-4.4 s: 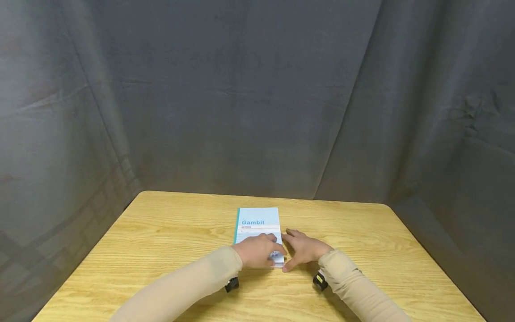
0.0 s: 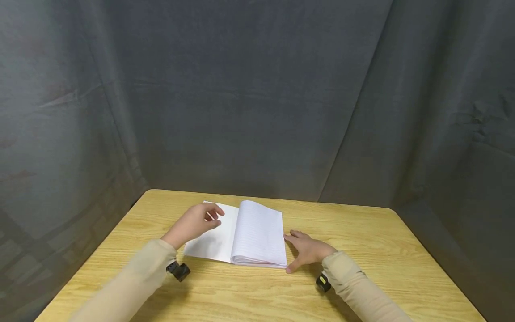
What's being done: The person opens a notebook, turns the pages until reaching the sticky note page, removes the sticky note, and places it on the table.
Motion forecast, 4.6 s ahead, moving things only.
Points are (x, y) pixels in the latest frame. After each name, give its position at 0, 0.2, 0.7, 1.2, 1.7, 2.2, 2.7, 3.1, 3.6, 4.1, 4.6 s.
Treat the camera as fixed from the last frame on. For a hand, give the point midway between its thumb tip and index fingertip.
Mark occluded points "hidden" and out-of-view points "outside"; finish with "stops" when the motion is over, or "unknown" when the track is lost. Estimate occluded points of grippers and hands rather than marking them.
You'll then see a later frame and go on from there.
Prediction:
left hand: (223, 224) (246, 232) (265, 257) (266, 266) (266, 264) (264, 259) (265, 256) (264, 256) (255, 238) (224, 231) (199, 243)

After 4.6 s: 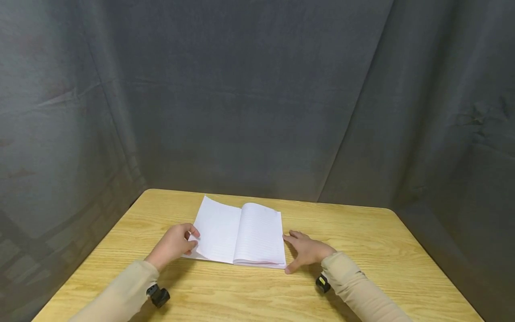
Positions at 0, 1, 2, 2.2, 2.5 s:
left hand: (198, 244) (191, 257) (192, 256) (194, 251) unknown

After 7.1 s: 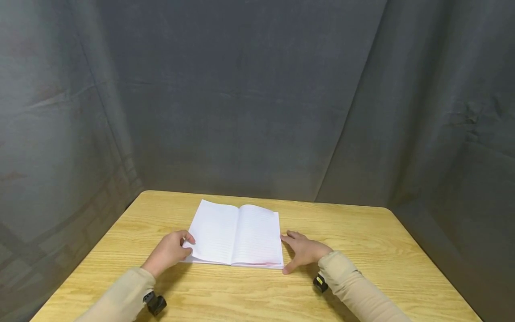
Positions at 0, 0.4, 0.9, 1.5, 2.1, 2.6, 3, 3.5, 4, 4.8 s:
left hand: (192, 251) (190, 257) (190, 259) (190, 259) (191, 257) (223, 236) (267, 246) (276, 264) (275, 265) (272, 259)

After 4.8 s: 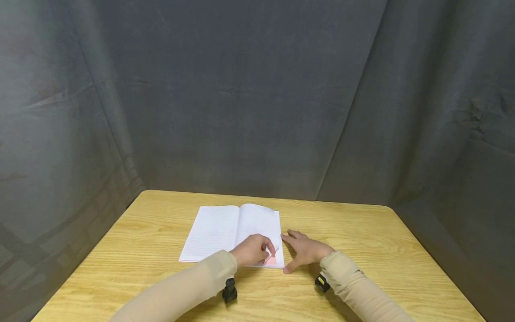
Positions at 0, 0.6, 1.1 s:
left hand: (273, 258) (260, 239) (229, 232)

